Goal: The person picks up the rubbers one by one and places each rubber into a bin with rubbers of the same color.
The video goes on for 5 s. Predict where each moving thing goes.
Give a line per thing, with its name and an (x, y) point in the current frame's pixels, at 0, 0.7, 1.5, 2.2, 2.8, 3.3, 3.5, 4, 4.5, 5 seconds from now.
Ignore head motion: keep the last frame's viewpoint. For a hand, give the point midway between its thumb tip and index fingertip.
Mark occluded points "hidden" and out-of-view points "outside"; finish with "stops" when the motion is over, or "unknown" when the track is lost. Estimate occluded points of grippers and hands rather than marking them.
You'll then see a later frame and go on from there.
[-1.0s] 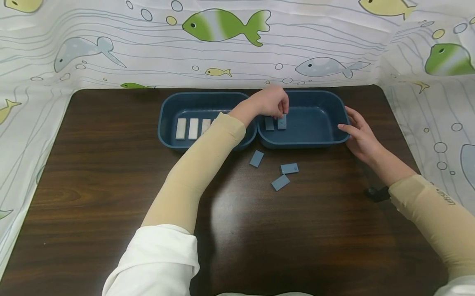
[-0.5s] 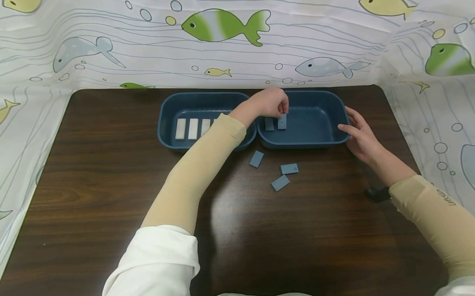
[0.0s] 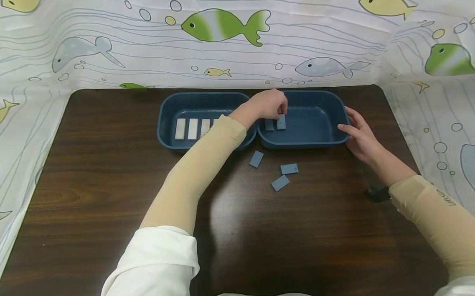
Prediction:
left hand: (280, 115) (279, 116) (280, 112) (280, 113) (285, 108) (282, 112) (276, 116) (265, 131) (258, 143) (257, 158)

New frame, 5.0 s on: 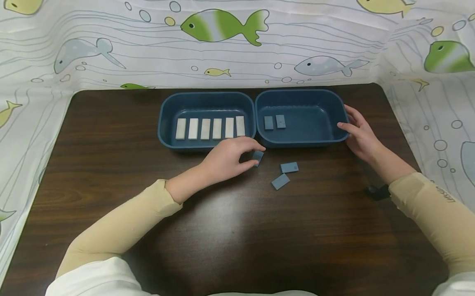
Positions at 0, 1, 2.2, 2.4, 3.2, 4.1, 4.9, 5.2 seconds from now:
blue rubber: (257, 158) (257, 159) (255, 167) (255, 169) (255, 172) (257, 166) (275, 142) (282, 135)
left hand: (257, 157) (259, 163) (255, 169) (255, 171) (256, 172) (259, 165) (280, 137) (286, 127)

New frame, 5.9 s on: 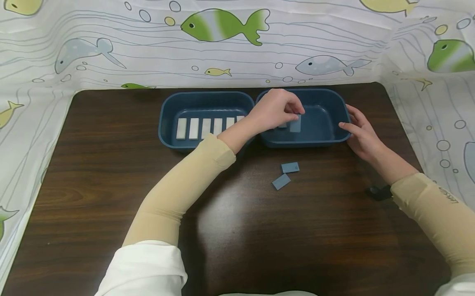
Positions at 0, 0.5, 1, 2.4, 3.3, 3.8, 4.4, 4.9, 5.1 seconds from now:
left hand: (299, 115) (301, 109) (297, 107) (293, 110) (292, 111) (293, 111) (295, 106) (300, 102) (299, 102)

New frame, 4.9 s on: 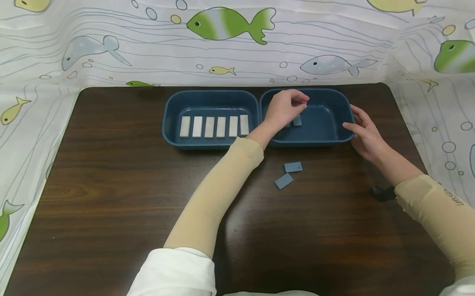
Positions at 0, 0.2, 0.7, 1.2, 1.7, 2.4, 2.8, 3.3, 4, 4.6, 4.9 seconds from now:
left hand: (304, 102) (304, 101) (303, 111) (304, 130) (297, 150) (289, 171) (289, 177) (289, 181) (288, 182) stops

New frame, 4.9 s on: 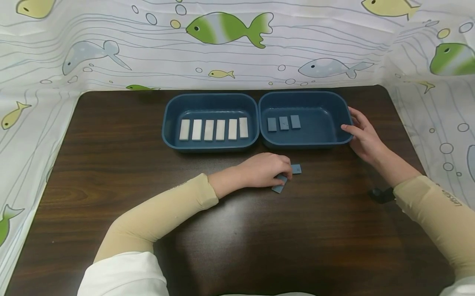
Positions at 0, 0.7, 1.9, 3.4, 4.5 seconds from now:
blue rubber: (280, 183) (278, 181) (303, 157) (311, 121) (309, 117)
left hand: (284, 183) (281, 179) (308, 151) (311, 112) (309, 107)

